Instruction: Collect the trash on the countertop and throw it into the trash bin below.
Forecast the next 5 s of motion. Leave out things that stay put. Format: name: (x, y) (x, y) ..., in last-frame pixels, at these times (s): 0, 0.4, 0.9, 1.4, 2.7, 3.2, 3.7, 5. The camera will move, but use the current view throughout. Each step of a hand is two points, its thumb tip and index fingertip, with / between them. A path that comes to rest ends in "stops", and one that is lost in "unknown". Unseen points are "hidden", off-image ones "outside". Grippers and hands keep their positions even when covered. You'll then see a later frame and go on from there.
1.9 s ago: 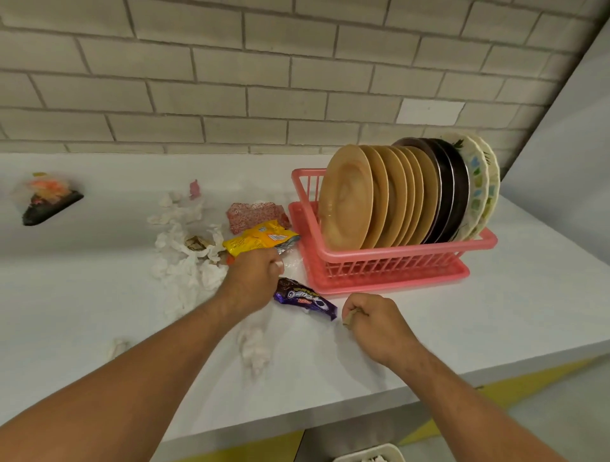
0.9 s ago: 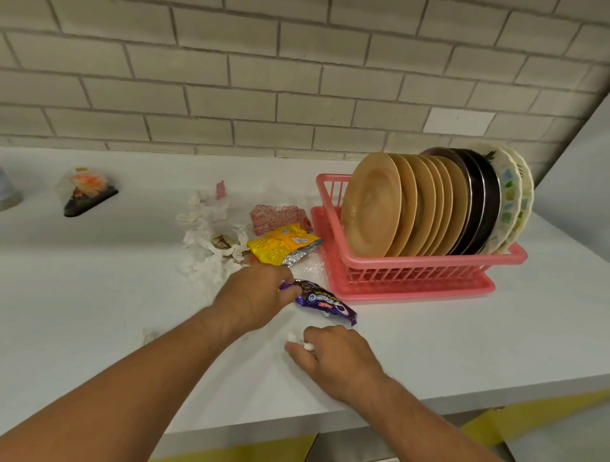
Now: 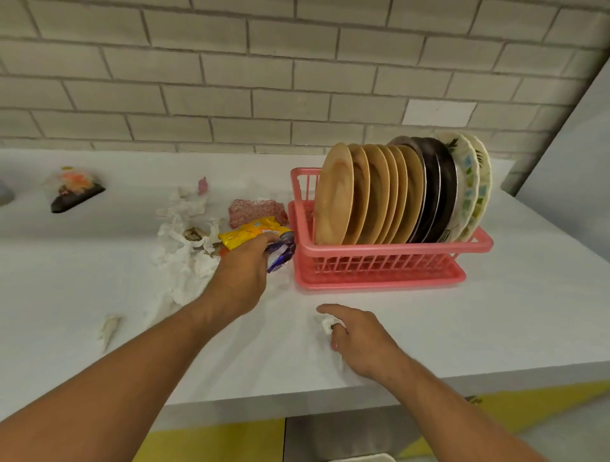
purple cookie wrapper: (280, 251) (276, 276) (274, 305) (278, 348) outside outside outside outside
twisted brown paper napkin: hidden hidden hidden (356, 429) hidden outside hidden outside
small crumpled white tissue: (330, 325) (337, 325) (347, 322) (357, 371) outside outside outside hidden
left hand: (263, 252)/(277, 237) (280, 259)/(272, 271) (281, 285)/(285, 292) (283, 351)/(291, 361) outside outside outside outside/(380, 459)
right hand: (336, 323)/(316, 309) (311, 333)/(336, 336) (334, 320)/(328, 323) (348, 389)/(343, 379) outside outside outside outside

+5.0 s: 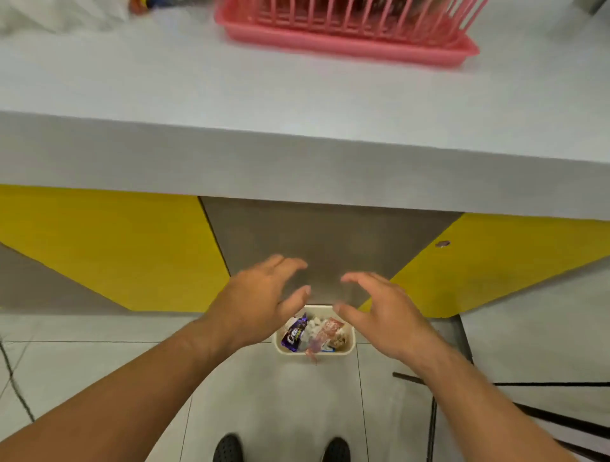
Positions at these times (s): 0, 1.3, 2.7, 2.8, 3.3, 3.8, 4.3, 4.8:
crumpled white tissue: outside outside outside outside (107, 23) outside outside (90, 7)
white tissue wad: (100, 7) (100, 7) (100, 7) (100, 7) (100, 7) (100, 7) outside outside
left hand: (310, 288)/(306, 262) outside outside outside (76, 21)/(97, 16) outside outside outside/(98, 1)
right hand: (335, 306)/(338, 278) outside (4, 37)/(13, 38) (19, 43)/(11, 33) outside/(84, 37) outside outside outside

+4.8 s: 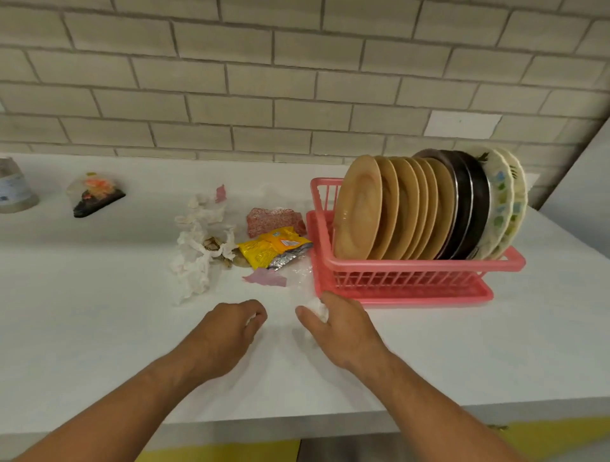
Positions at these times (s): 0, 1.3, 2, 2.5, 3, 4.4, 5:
crumpled white tissue: (253, 319) hidden outside outside outside outside outside
white tissue wad: (317, 310) outside outside outside outside outside outside
left hand: (259, 312)/(264, 323) outside outside outside outside outside/(431, 423) (368, 389)/(353, 346)
right hand: (304, 307)/(322, 323) outside outside outside outside outside/(501, 423) (404, 395)/(400, 348)

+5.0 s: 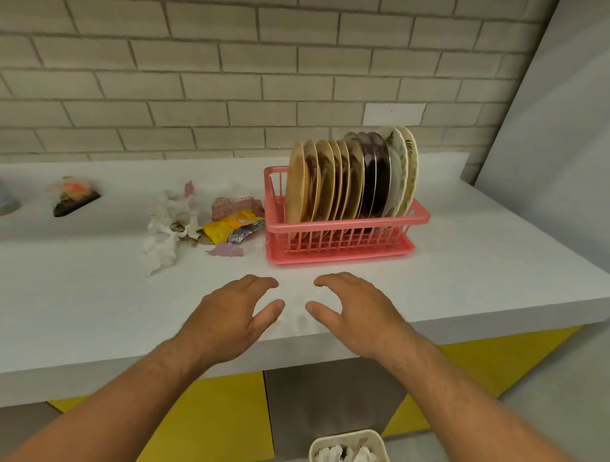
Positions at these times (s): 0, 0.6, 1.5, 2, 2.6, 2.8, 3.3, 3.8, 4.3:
pink paper scrap: (226, 251) (226, 251) (221, 270) hidden hidden hidden hidden hidden hidden
ragged white tissue: (161, 251) (161, 251) (182, 262) (195, 269) (187, 267) (189, 259) (183, 256) (199, 244) (216, 231)
crumpled brown paper: (184, 231) (184, 231) (184, 231) (184, 231) (184, 231) (184, 231) (184, 231) (199, 240) hidden
left hand: (282, 299)/(279, 279) (187, 247)/(191, 236) (183, 248)/(172, 256) (184, 255)/(187, 258) (185, 251)/(171, 258) (181, 242)/(182, 240) (170, 236)/(175, 233) (190, 225)/(186, 225) (190, 226)/(198, 214)
right hand: (308, 301)/(313, 276) (215, 264)/(223, 251) (222, 261)/(220, 270) (239, 242)/(242, 251) (245, 246)/(259, 237) (253, 245)/(264, 239) (232, 237)/(230, 233) (219, 227)/(223, 213) (232, 229)/(222, 222)

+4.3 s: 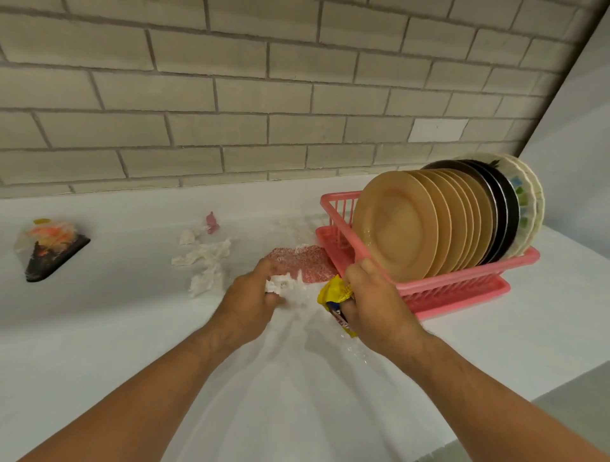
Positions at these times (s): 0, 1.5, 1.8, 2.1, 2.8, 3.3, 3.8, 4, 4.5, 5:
yellow snack wrapper: (336, 300) outside outside outside outside outside outside outside outside outside
ragged white tissue: (283, 285) outside outside outside outside outside outside outside stops
left hand: (273, 292)/(283, 275) (509, 455)/(495, 448) (530, 457)/outside outside outside outside outside outside outside outside
right hand: (347, 297)/(349, 296) (545, 421)/(538, 413) outside/(600, 434) outside outside outside outside outside outside outside/(508, 449)

